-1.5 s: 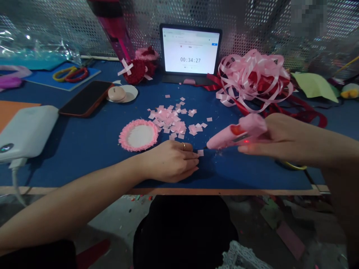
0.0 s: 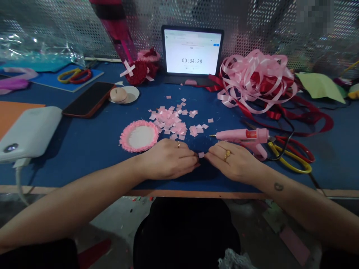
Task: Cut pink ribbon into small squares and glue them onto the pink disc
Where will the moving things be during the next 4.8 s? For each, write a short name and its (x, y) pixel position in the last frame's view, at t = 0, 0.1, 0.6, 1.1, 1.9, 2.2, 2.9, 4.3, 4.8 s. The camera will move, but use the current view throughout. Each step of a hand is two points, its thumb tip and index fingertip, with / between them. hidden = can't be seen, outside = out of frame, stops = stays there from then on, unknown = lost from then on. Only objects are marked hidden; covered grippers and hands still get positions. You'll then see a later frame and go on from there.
right hand: (210, 157)/(208, 157) (212, 157)/(209, 156) (219, 161)/(212, 161) (210, 158)/(208, 156) (212, 160)/(209, 160) (211, 161)/(208, 162) (210, 160)/(208, 163) (212, 162)/(210, 166) (213, 158)/(211, 164)

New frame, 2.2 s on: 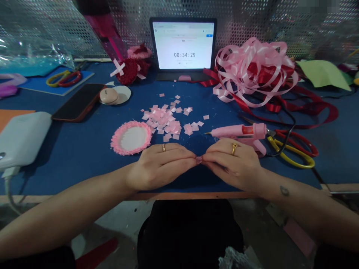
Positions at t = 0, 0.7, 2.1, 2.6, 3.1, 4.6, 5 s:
left hand: (191, 166)/(198, 166) (190, 166)/(195, 167) (192, 162)/(192, 163) (194, 157)/(198, 156) (194, 156)/(199, 157) (195, 160)/(192, 168) (194, 156)/(196, 157)
right hand: (205, 161)/(203, 162) (204, 161)/(202, 163) (206, 162)/(205, 167) (207, 158)/(206, 164) (208, 157)/(205, 163) (202, 162)/(204, 171) (206, 158)/(202, 162)

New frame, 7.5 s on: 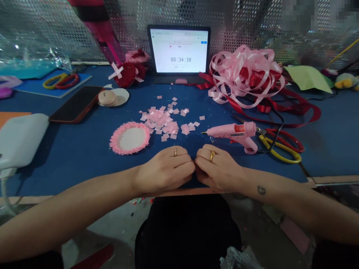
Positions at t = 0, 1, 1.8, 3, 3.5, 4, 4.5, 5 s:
small pink ribbon square: hidden hidden hidden hidden (192, 157) (195, 150) stops
left hand: (193, 169)/(183, 181) (190, 162)/(188, 168) (182, 148)/(185, 148) (172, 138)/(169, 140) (186, 154)/(190, 159) (188, 162)/(191, 162) (190, 170)/(189, 168) (191, 170)/(190, 167)
right hand: (197, 165)/(199, 172) (200, 163)/(198, 170) (203, 158)/(195, 160) (204, 161)/(197, 162) (197, 157)/(196, 157) (203, 151)/(202, 154) (202, 155)/(201, 157) (204, 154)/(203, 157)

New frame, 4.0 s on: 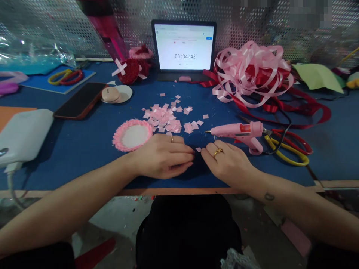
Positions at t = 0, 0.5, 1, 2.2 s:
left hand: (191, 161)/(194, 161) (193, 169)/(192, 167) stops
right hand: (207, 151)/(205, 153) (205, 154)/(204, 156) (207, 154)/(206, 156) (253, 140)/(263, 132)

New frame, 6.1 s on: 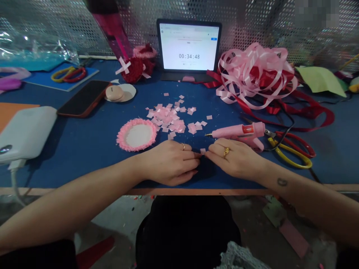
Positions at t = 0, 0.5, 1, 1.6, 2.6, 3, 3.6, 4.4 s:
left hand: (196, 171)/(197, 166) (196, 156)/(195, 154) (195, 156)/(198, 157) (197, 159)/(204, 161) (199, 160)/(201, 163) (199, 160)/(198, 164) (197, 161)/(203, 161) (199, 158)/(207, 160)
right hand: (210, 154)/(207, 154) (214, 154)/(210, 153) (215, 158)/(211, 158) (211, 153)/(212, 150) (212, 156)/(209, 157) (213, 155)/(208, 160) (211, 159)/(208, 165) (210, 160)/(205, 164)

